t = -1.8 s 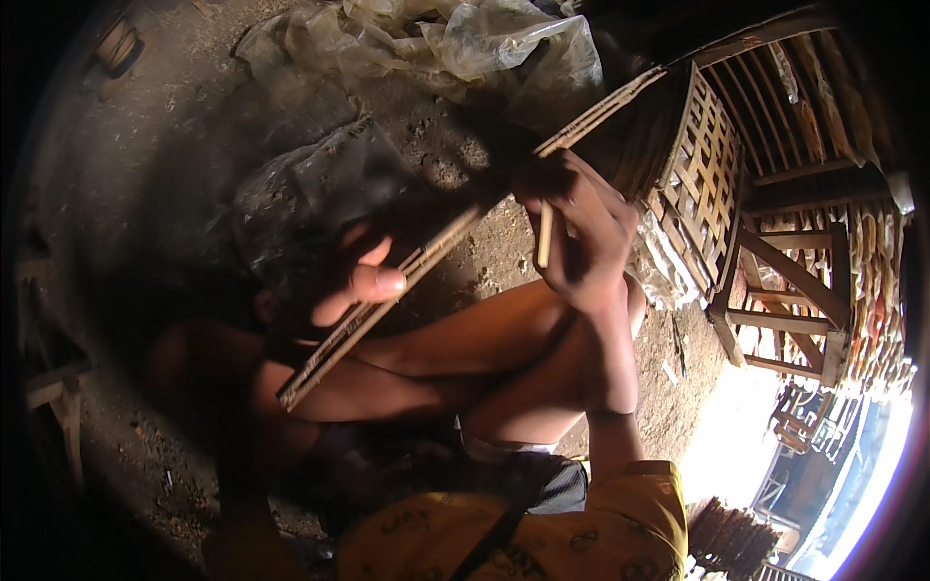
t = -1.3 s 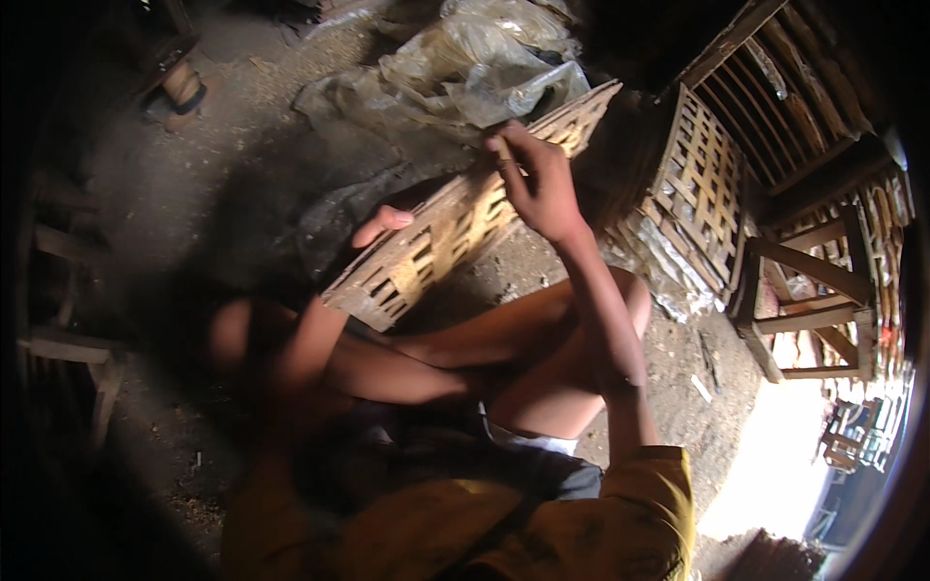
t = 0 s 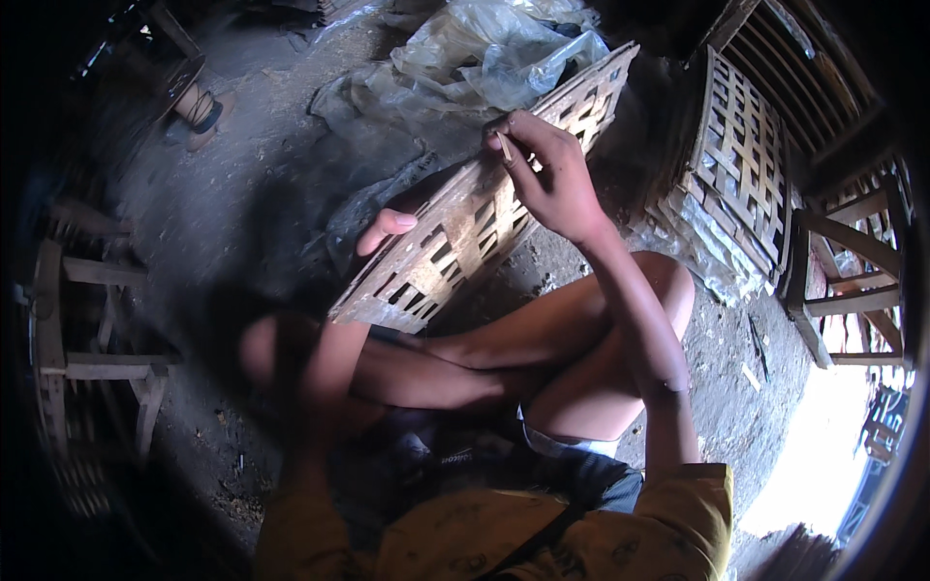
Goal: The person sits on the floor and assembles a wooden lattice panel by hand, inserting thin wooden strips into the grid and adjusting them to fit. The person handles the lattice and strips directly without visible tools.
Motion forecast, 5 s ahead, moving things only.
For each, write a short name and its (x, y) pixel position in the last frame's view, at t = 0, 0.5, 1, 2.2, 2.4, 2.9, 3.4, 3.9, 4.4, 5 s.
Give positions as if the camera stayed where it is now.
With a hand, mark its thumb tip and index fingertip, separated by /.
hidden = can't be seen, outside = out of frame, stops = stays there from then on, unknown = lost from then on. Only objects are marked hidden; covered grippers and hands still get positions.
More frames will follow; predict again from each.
woven bamboo lattice panel: (487, 211) (498, 217) hidden (481, 208) (483, 208) (457, 203) (451, 208) (439, 200) (415, 202) (383, 252)
short thin wooden stick: (504, 147) (499, 108) (509, 143) (496, 128) (472, 159) (527, 151) (472, 224) (483, 221) (501, 237) hidden
right hand: (499, 145)/(495, 142) (513, 68)/(510, 78) (501, 141)/(494, 138) (488, 133)/(493, 131) (480, 154)/(482, 151) (509, 151)/(503, 151) (457, 219)/(454, 231) (468, 229)/(458, 220) (489, 237)/(484, 230) (471, 252)/(466, 245)

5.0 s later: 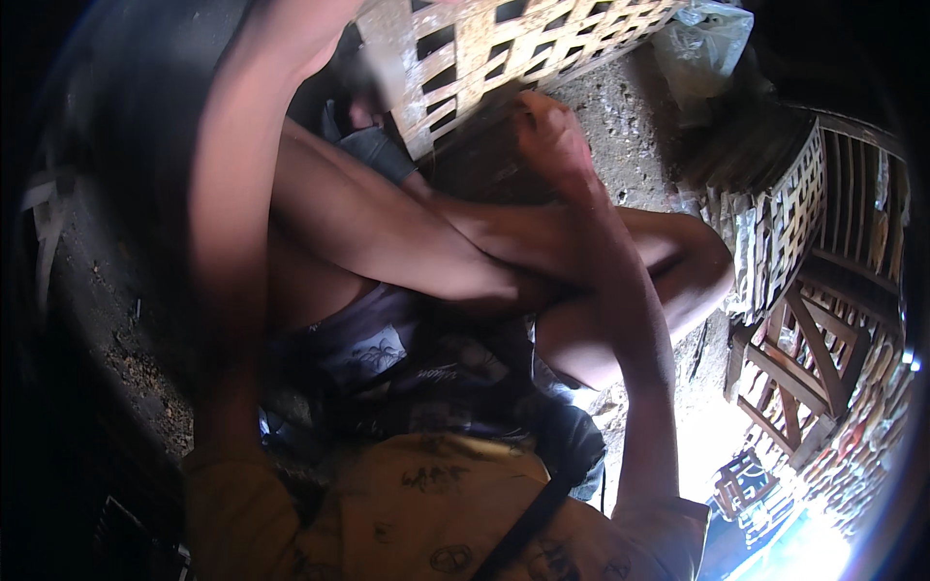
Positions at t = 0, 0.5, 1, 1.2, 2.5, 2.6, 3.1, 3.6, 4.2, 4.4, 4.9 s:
woven bamboo lattice panel: (509, 51) (472, 63) (465, 59) (460, 66) (502, 37) (515, 31) (531, 27) (547, 9) outside outside outside
short thin wooden stick: hidden hidden hidden hidden hidden hidden (553, 90) (548, 81) (550, 85) (583, 69) (530, 98)
left hand: outside outside outside outside outside outside outside outside outside outside (534, 1)/outside
right hand: (520, 110)/(516, 99) (519, 113)/(507, 100) (510, 125)/(498, 108) (504, 131)/(489, 109) (489, 123)/(490, 116) (489, 129)/(490, 122) (551, 94)/(553, 92) (547, 84)/(547, 80) (555, 83)/(556, 78) (585, 72)/(584, 72) (537, 96)/(535, 92)

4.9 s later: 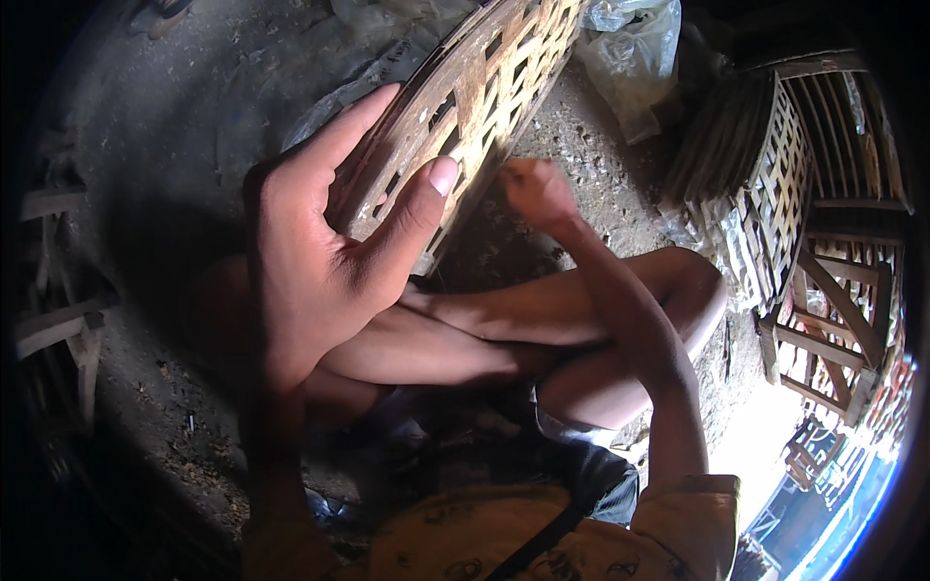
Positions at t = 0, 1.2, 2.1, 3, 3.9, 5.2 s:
woven bamboo lattice panel: (472, 105) (497, 103) (501, 119) (539, 106) (567, 122) (537, 128)
short thin wooden stick: (506, 171) (535, 132) (538, 119) (537, 133) hidden hidden
left hand: (440, 170)/(417, 98) (452, 195)/(425, 100) (469, 219)/(444, 107) (496, 241)/(484, 124) (508, 259)/(504, 151) (475, 230)/(469, 162)
right hand: (511, 168)/(510, 164) (536, 130)/(533, 127) (545, 123)/(541, 122) (547, 132)/(546, 134) (554, 137)/(556, 139) (533, 139)/(536, 143)

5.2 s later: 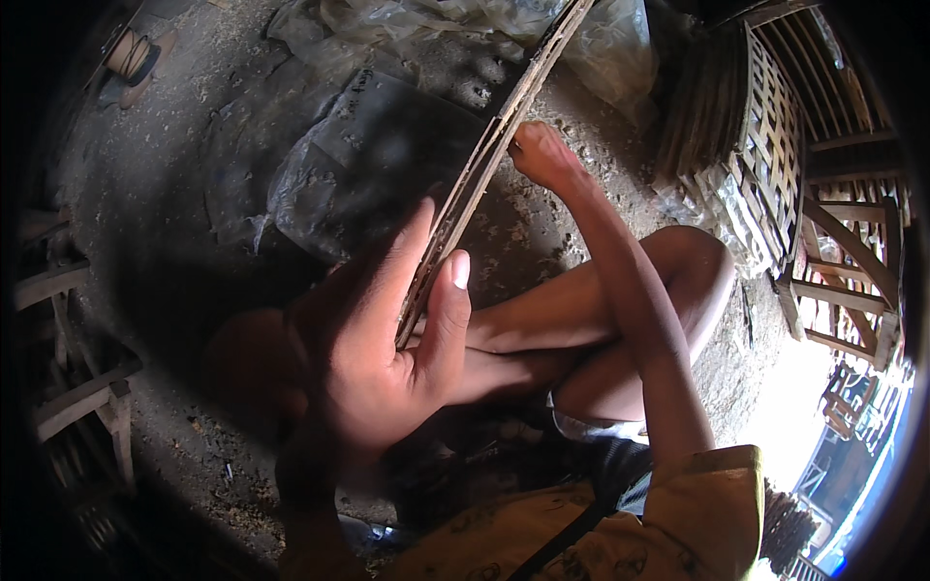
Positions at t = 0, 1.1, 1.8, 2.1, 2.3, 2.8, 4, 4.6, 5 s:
woven bamboo lattice panel: (491, 153) (515, 127) (521, 147) (508, 126) (510, 134) (487, 135) (506, 180) (535, 172) (506, 161)
left hand: (448, 270)/(429, 203) (470, 246)/(446, 203) (463, 264)/(439, 233) (442, 244)/(425, 220) (461, 269)/(452, 228) (447, 251)/(424, 212) (482, 283)/(439, 231) (480, 289)/(431, 242) (417, 257)/(384, 243)
right hand: (514, 142)/(518, 146) (521, 136)/(525, 134) (514, 143)/(529, 140) (515, 143)/(524, 138) (514, 141)/(521, 132) (511, 134)/(517, 129) (519, 152)/(527, 146) (537, 133)/(545, 122) (522, 152)/(523, 137)

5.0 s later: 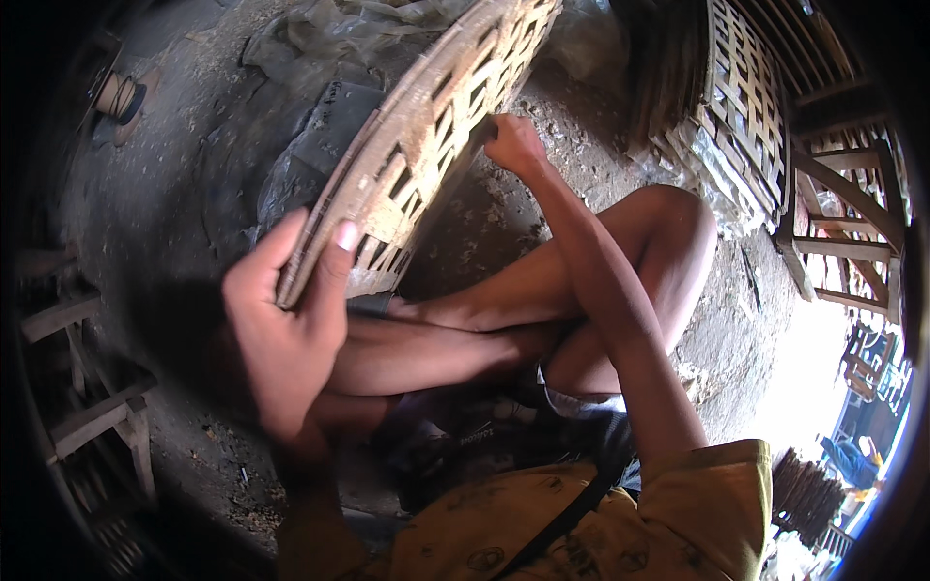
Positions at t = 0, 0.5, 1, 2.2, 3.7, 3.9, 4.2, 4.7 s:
woven bamboo lattice panel: (429, 138) (409, 137) (424, 127) (418, 131) (417, 140) (425, 133) (419, 138) (413, 149)
left hand: (356, 231)/(335, 226) (348, 210)/(339, 210) (359, 212)/(347, 214) (363, 220)/(350, 227) (345, 207)/(338, 212) (360, 205)/(351, 214) (348, 213)/(343, 208) (337, 208)/(330, 205)
right hand: (489, 139)/(489, 125) (513, 117)/(507, 115) (497, 131)/(494, 129) (518, 112)/(509, 106) (511, 119)/(512, 114) (519, 117)/(528, 109) (501, 116)/(523, 105) (500, 116)/(496, 105)

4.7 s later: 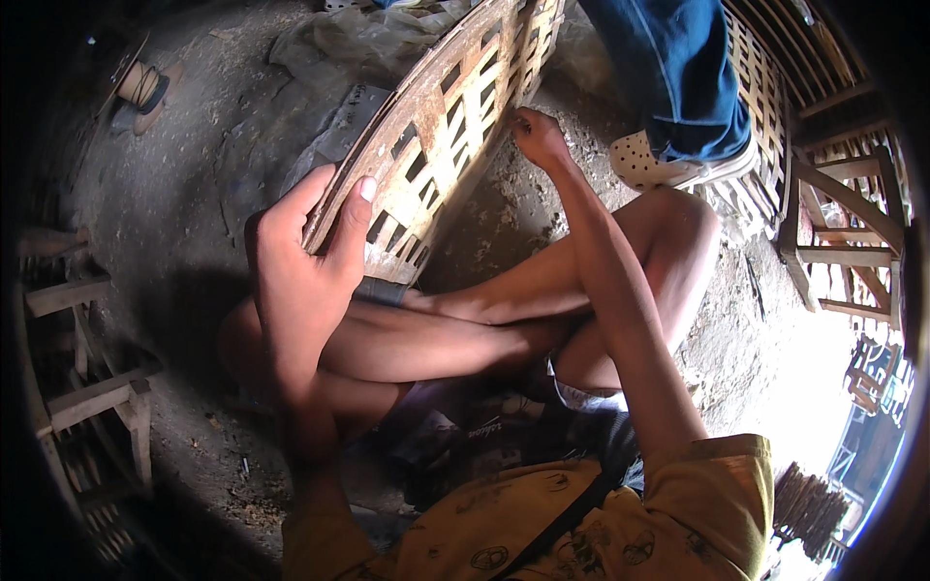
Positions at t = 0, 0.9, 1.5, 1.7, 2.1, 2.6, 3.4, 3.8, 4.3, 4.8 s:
woven bamboo lattice panel: (439, 138) (445, 138) (451, 123) (448, 125) (448, 128) (430, 147) (444, 132) (461, 110) stops
short thin wooden stick: (519, 122) (516, 126) (514, 128) (520, 120) (519, 124) (518, 122) (518, 123) (529, 120) (501, 142) (523, 119)
left hand: (369, 184)/(360, 185) (377, 186)/(366, 187) (379, 190)/(369, 186) (381, 192)/(368, 186) (377, 189)/(367, 189) (366, 196)/(349, 182) (379, 202)/(369, 200) (374, 193)/(363, 204) stops
right hand: (513, 124)/(509, 114) (509, 127)/(506, 121) (510, 132)/(508, 129) (519, 122)/(514, 118) (516, 126)/(517, 125) (515, 122)/(515, 116) (521, 126)/(523, 124) (527, 121)/(522, 116) (509, 140)/(510, 142) (527, 118)/(525, 108)

